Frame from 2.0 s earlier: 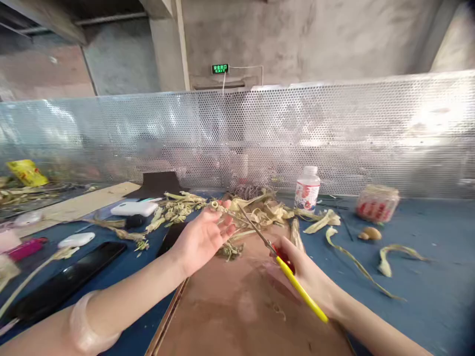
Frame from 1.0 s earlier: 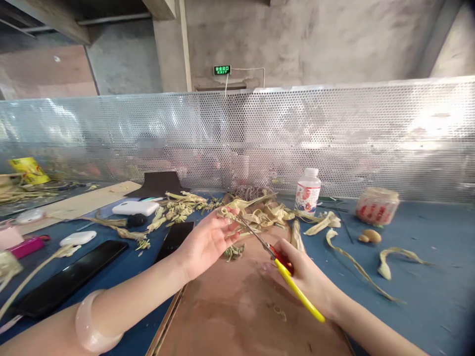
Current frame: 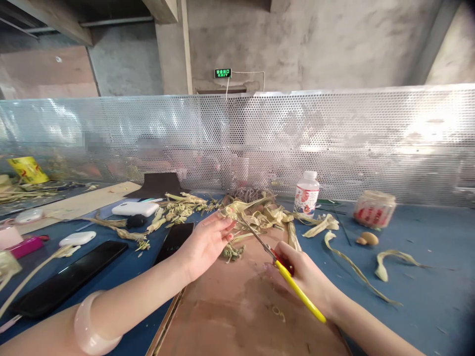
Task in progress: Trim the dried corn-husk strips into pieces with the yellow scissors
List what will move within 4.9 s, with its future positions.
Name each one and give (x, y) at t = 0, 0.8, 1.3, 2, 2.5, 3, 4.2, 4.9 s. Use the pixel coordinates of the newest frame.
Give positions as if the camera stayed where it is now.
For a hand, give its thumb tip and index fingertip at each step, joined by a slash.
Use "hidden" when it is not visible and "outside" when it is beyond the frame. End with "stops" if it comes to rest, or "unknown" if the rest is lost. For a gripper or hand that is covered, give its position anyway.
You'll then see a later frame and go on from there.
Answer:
yellow-handled scissors: (278, 262) (278, 265) (282, 262) (292, 253) (288, 257) (288, 257) (280, 260) (277, 263)
small rolled corn-husk piece: (230, 217) (229, 217) (228, 216) (246, 235) (246, 236) (248, 239) (226, 212) (229, 217)
left hand: (232, 220)/(227, 215) (231, 220)/(225, 216) (228, 218)/(222, 215) (247, 242)/(247, 236) (247, 241)/(248, 235) (252, 247)/(251, 242) (228, 217)/(225, 214) (233, 224)/(229, 220)
right hand: (266, 264)/(285, 270) (266, 268)/(284, 271) (267, 264)/(280, 264) (268, 258)/(278, 254) (262, 264)/(273, 259) (263, 264)/(273, 259) (266, 259)/(280, 260) (266, 265)/(277, 263)

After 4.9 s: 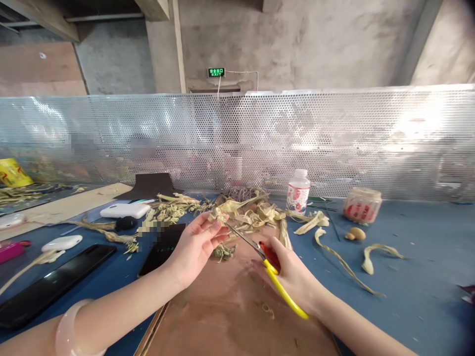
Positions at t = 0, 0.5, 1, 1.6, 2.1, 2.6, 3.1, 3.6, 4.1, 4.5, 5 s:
yellow-handled scissors: (266, 261) (267, 256) (268, 255) (267, 256) (267, 257) (276, 253) (279, 252) (276, 252) (267, 255) stops
right hand: (256, 264)/(267, 261) (262, 262)/(268, 252) (267, 260)/(270, 248) (269, 260)/(271, 251) (271, 258)/(270, 251) (271, 254)/(279, 249) (266, 249)/(279, 249) (263, 250)/(274, 252) (268, 260)/(271, 245) stops

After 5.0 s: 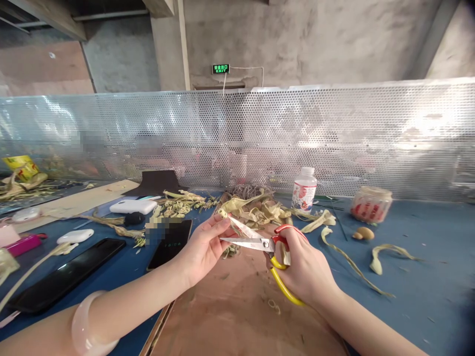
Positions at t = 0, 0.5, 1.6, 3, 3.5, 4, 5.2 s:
yellow-handled scissors: (272, 250) (272, 250) (272, 250) (272, 250) (285, 244) (274, 251) (271, 255)
right hand: (276, 256)/(279, 244) (276, 257)/(280, 247) (275, 258)/(280, 246) (280, 257)/(281, 249) (276, 243)/(286, 238) (274, 257)/(279, 246) (276, 259)/(275, 248)

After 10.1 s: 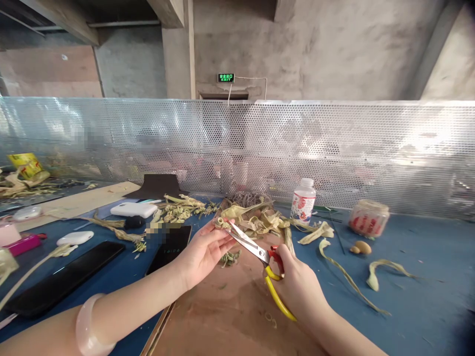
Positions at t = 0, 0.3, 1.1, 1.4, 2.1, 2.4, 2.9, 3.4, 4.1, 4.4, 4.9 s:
yellow-handled scissors: (268, 263) (268, 264) (269, 264) (269, 264) (268, 265) (278, 258) (270, 264) stops
left hand: (229, 231)/(228, 222) (229, 231)/(227, 222) (231, 235)/(230, 225) (231, 236)/(229, 226) (233, 239)/(231, 226) (231, 236)/(229, 229) (233, 238)/(232, 227) stops

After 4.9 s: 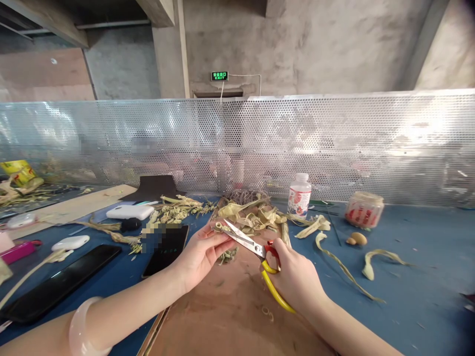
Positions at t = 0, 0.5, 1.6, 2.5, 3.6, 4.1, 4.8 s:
yellow-handled scissors: (265, 258) (268, 254) (274, 252) (274, 251) (268, 260) (275, 259) (257, 234)
small rolled corn-husk piece: (221, 227) (221, 227) (234, 239) (178, 221) hidden hidden hidden
small pale corn-husk piece: hidden hidden hidden hidden hidden (185, 208) (220, 216)
left hand: (229, 236)/(225, 224) (227, 235)/(222, 227) (235, 245)/(236, 235) (181, 221)/(176, 219) (183, 209)/(180, 200) (183, 209)/(184, 203) (213, 224)/(217, 217)
right hand: (269, 264)/(274, 259) (270, 258)/(275, 257) (266, 249)/(273, 249) (266, 249)/(271, 250) (265, 265)/(271, 260) (267, 261)/(272, 257) (248, 236)/(255, 229)

